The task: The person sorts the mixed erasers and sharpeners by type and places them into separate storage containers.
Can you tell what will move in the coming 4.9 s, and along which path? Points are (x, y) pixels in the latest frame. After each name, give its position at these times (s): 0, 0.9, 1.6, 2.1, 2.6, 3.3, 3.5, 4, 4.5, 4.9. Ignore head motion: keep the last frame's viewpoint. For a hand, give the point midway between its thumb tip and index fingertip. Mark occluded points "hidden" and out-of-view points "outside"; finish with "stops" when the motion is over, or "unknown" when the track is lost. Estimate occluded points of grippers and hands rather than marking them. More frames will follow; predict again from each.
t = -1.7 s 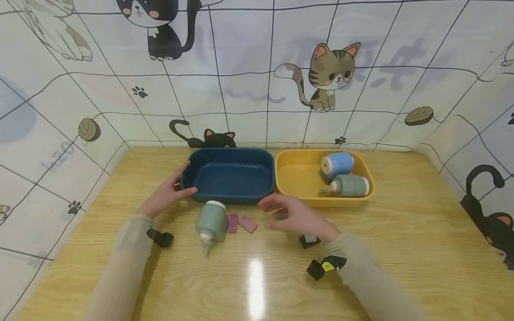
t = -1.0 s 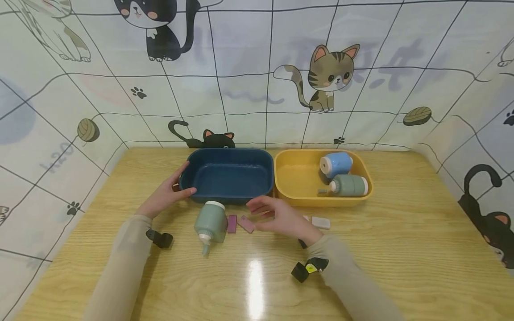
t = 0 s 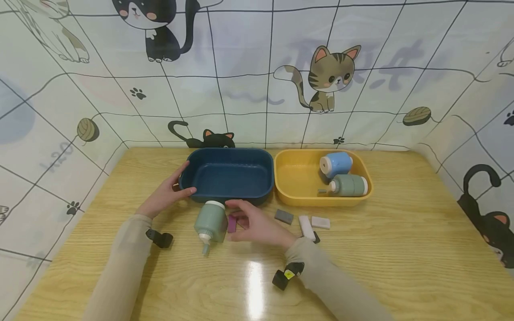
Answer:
green bottle-shaped sharpener: (211, 222) (210, 222) (209, 224) (210, 230) (215, 228) (227, 225) (232, 224) (244, 217) (256, 208) (263, 204)
right hand: (230, 219) (215, 220) (216, 223) (217, 228) (221, 227) (234, 222) (238, 220) (251, 214) (263, 206) (271, 202)

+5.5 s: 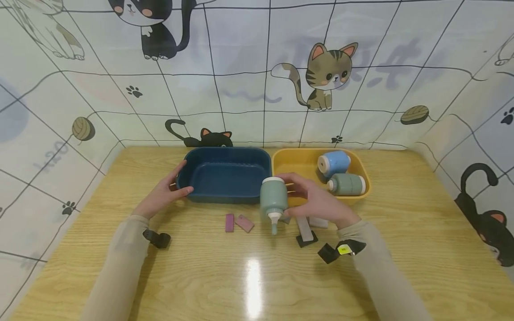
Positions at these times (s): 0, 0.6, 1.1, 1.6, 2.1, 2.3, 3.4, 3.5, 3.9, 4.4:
green bottle-shaped sharpener: (274, 199) (284, 191) (288, 182) (291, 176) (295, 166) (296, 165) (291, 166) (293, 167) (296, 169) (297, 169)
right hand: (281, 196) (291, 188) (297, 179) (298, 173) (303, 163) (303, 162) (297, 163) (299, 164) (305, 165) (304, 163)

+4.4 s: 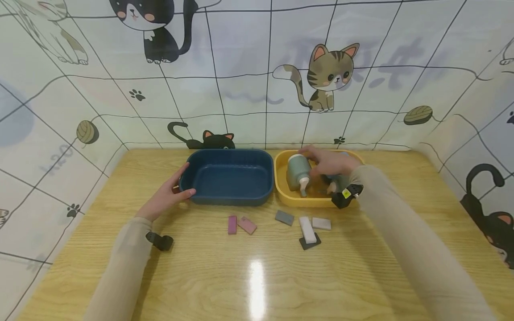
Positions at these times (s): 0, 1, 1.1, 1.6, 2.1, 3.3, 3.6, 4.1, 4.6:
left hand: (195, 177) (194, 177) (194, 177) (195, 177) (196, 177) (208, 200) (220, 212) (235, 225) (235, 224)
right hand: (306, 164) (308, 167) (310, 169) (315, 189) (331, 193) (374, 169) (374, 165) (369, 168) (368, 168)

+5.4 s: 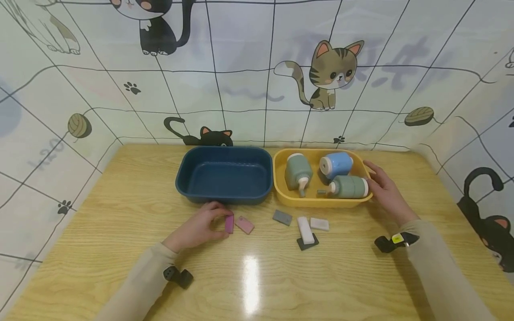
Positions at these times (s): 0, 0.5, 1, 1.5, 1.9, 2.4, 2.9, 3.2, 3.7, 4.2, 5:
magenta eraser: (230, 224) (231, 230) (233, 235) (237, 235) (233, 222) (225, 206) (222, 188) (227, 182) (233, 173) (236, 159) (239, 156)
left hand: (233, 225) (236, 232) (237, 236) (242, 236) (237, 225) (229, 208) (227, 190) (231, 183) (238, 174) (241, 161) (243, 155)
right hand: (369, 168) (368, 168) (369, 177) stops

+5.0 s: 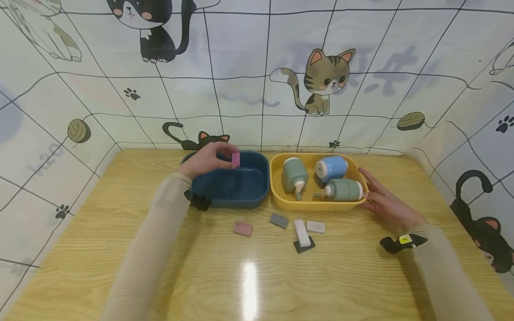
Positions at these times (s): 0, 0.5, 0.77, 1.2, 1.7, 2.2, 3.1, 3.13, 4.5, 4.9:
magenta eraser: (236, 160) (237, 161) (242, 162) (249, 167) (246, 179) stops
left hand: (240, 159) (241, 159) (246, 160) (253, 164) (254, 167) (255, 169) (263, 187) (263, 188) (259, 226) (254, 233)

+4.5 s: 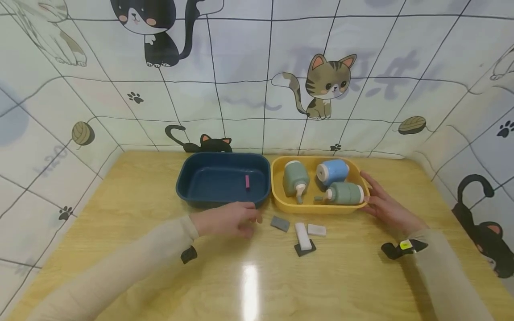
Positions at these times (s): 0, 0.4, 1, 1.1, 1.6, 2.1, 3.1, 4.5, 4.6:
light pink eraser: (245, 232) (245, 233) (246, 234) (247, 234) (250, 233) (249, 230) (246, 200) (237, 158) (239, 159)
left hand: (259, 229) (255, 236) (253, 236) (253, 236) (253, 234) (254, 232) (254, 200) (243, 156) (244, 158)

